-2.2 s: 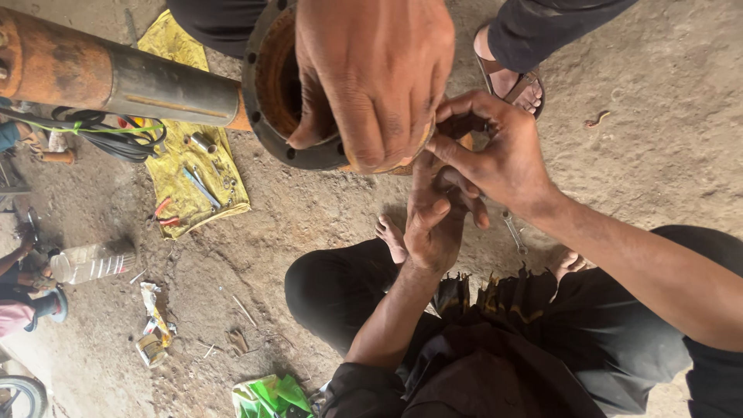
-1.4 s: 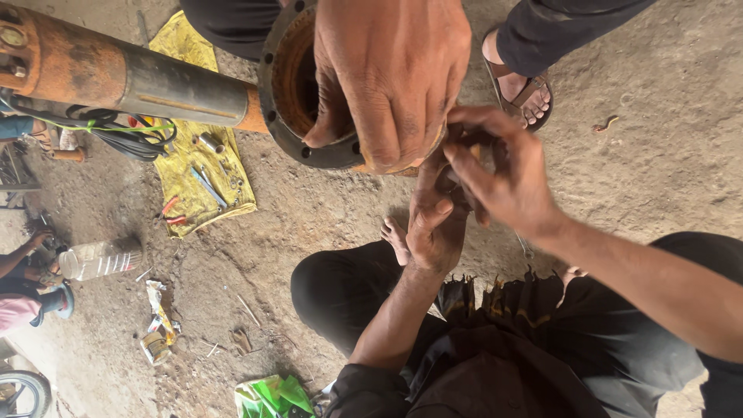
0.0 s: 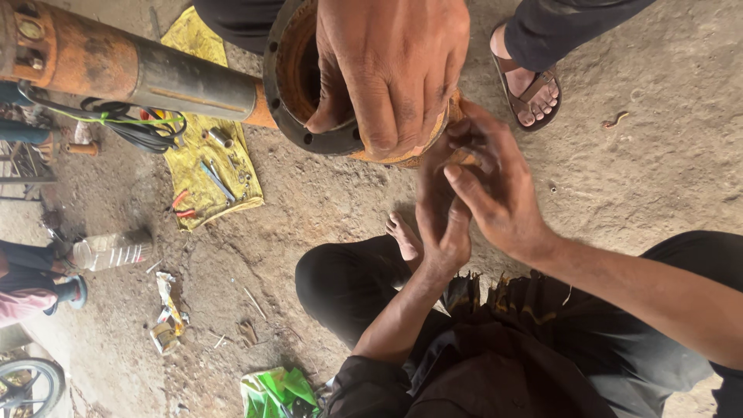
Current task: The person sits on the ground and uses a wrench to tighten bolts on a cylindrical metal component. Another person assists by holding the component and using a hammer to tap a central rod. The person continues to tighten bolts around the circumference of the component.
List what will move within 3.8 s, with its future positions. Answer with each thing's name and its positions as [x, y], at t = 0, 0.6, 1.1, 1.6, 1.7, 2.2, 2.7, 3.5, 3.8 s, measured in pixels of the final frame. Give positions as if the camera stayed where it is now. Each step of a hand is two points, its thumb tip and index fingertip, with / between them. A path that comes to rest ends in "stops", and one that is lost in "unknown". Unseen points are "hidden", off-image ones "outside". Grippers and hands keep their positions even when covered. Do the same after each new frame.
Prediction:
left hand: [460, 195]/[447, 138] [470, 182]/[444, 137] [475, 181]/[457, 135] [475, 182]/[453, 141] [477, 182]/[457, 139] [479, 184]/[466, 150] [476, 183]/[449, 137] [494, 167]/[449, 123] [491, 182]/[454, 128]
right hand: [453, 164]/[456, 123] [449, 171]/[460, 118] [450, 173]/[455, 120] [447, 172]/[458, 117] [445, 172]/[455, 118] [447, 173]/[458, 120] [447, 175]/[457, 119] [460, 144]/[461, 94] [469, 154]/[474, 108]

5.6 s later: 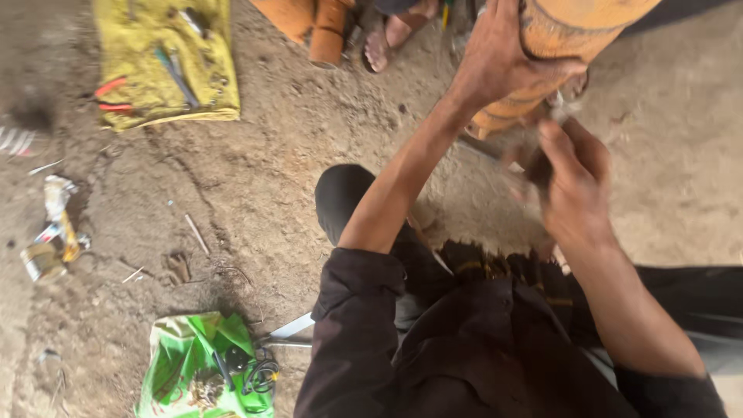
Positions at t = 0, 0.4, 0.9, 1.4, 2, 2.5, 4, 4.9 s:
silver open-ended wrench: [536, 135] [499, 79] [567, 193] hidden hidden [378, 107] [510, 62] [525, 84]
right hand: [558, 117]/[532, 114] [502, 65]/[491, 61] [528, 200]/[521, 195] [539, 213]/[531, 205] [572, 200]/[567, 192] [366, 149]/[356, 139] [488, 62]/[488, 44] [501, 91]/[496, 67]

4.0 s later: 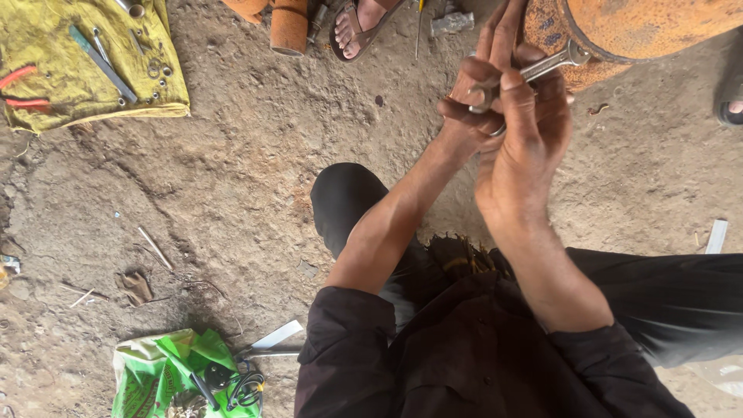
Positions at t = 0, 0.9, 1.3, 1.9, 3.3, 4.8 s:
silver open-ended wrench: [529, 74] [542, 98] [536, 93] [564, 105] [554, 102] [519, 124]
left hand: [529, 56]/[516, 4] [541, 103]/[538, 41] [548, 79]/[552, 44] [546, 79]/[559, 32] [525, 23]/outside [530, 70]/[544, 17]
right hand: [515, 81]/[511, 56] [527, 114]/[520, 84] [524, 108]/[522, 72] [566, 117]/[545, 97] [541, 113]/[518, 96] [522, 136]/[499, 119]

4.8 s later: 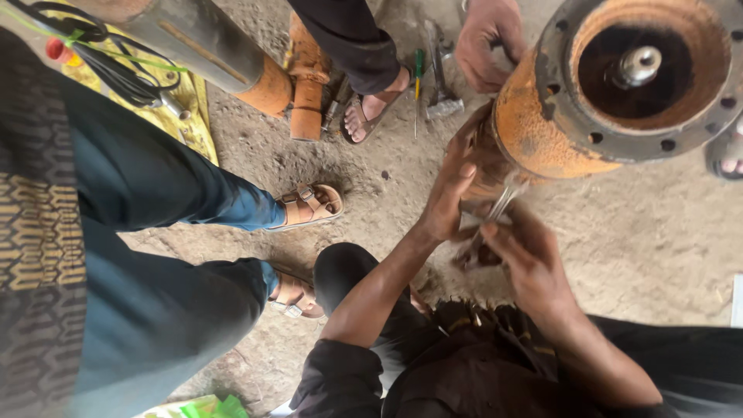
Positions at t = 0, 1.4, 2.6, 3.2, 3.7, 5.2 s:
silver open-ended wrench: [492, 217] outside [477, 189] [503, 247] [481, 204] [569, 204]
left hand: [488, 185]/[499, 138] [444, 142]/[464, 114] [486, 203]/[472, 148] [481, 151]/[509, 152] [474, 144]/[499, 146] [483, 165]/[506, 162]
right hand: [494, 230]/[477, 212] outside/[698, 106] [486, 187]/[479, 172] [512, 244]/[500, 226] [490, 199]/[479, 174] [552, 188]/[531, 206]

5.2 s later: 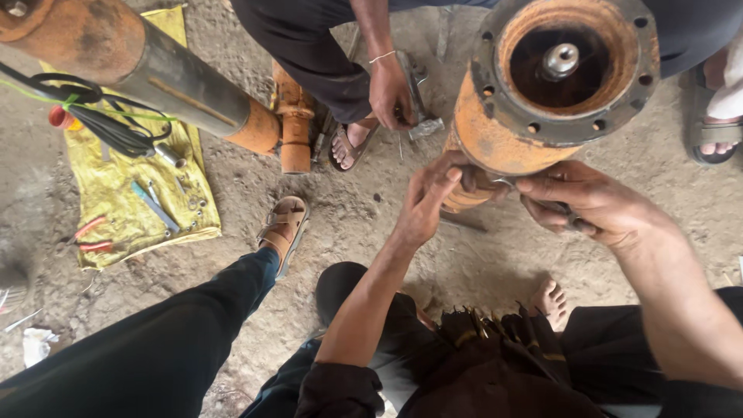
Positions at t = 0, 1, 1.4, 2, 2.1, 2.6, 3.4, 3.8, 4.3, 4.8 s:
silver open-ended wrench: [539, 199] hidden hidden hidden hidden [484, 215] [488, 202] [469, 235] [460, 208] [442, 172]
left hand: [453, 172]/[478, 167] [324, 209]/[322, 212] [301, 222]/[294, 234] [310, 222]/[307, 226] [343, 244]/[346, 225] [444, 145]/[462, 164] [449, 147]/[472, 161] [451, 148]/[475, 164] [447, 148]/[471, 149] [427, 128]/[462, 150]
right hand: [519, 185]/[505, 206] [718, 293]/[709, 268] [718, 279]/[705, 256] [690, 261]/[667, 246] [667, 243]/[642, 231] [489, 209]/[467, 195] [487, 198]/[487, 186] [474, 240]/[463, 222] [466, 207]/[454, 183] [439, 171]/[444, 151]

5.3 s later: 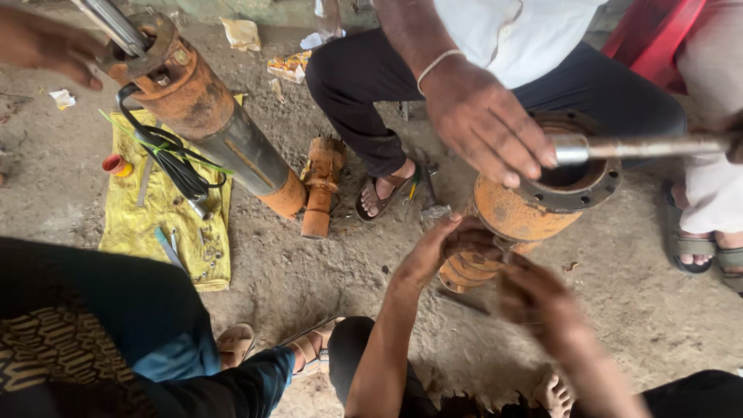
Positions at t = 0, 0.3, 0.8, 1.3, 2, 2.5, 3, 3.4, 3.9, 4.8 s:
silver open-ended wrench: [511, 276] [492, 269] [464, 258] [484, 274] [476, 268] [537, 256] [481, 275] [473, 267] [522, 257] [555, 231]
left hand: [456, 214]/[488, 226] [462, 214]/[497, 228] [455, 212]/[480, 225] [460, 214]/[477, 226] [460, 213]/[481, 222] [465, 214]/[490, 223] [463, 215]/[483, 223] [462, 217]/[473, 221] [464, 213]/[484, 222] [523, 245]/[478, 181]
right hand: [507, 265]/[501, 270] [508, 295]/[505, 274] [469, 260]/[463, 248] [492, 258]/[476, 258] [483, 258]/[470, 246] [519, 249]/[504, 264] [487, 276]/[468, 273] [476, 264]/[463, 250] [513, 245]/[502, 244] [531, 226]/[540, 198]

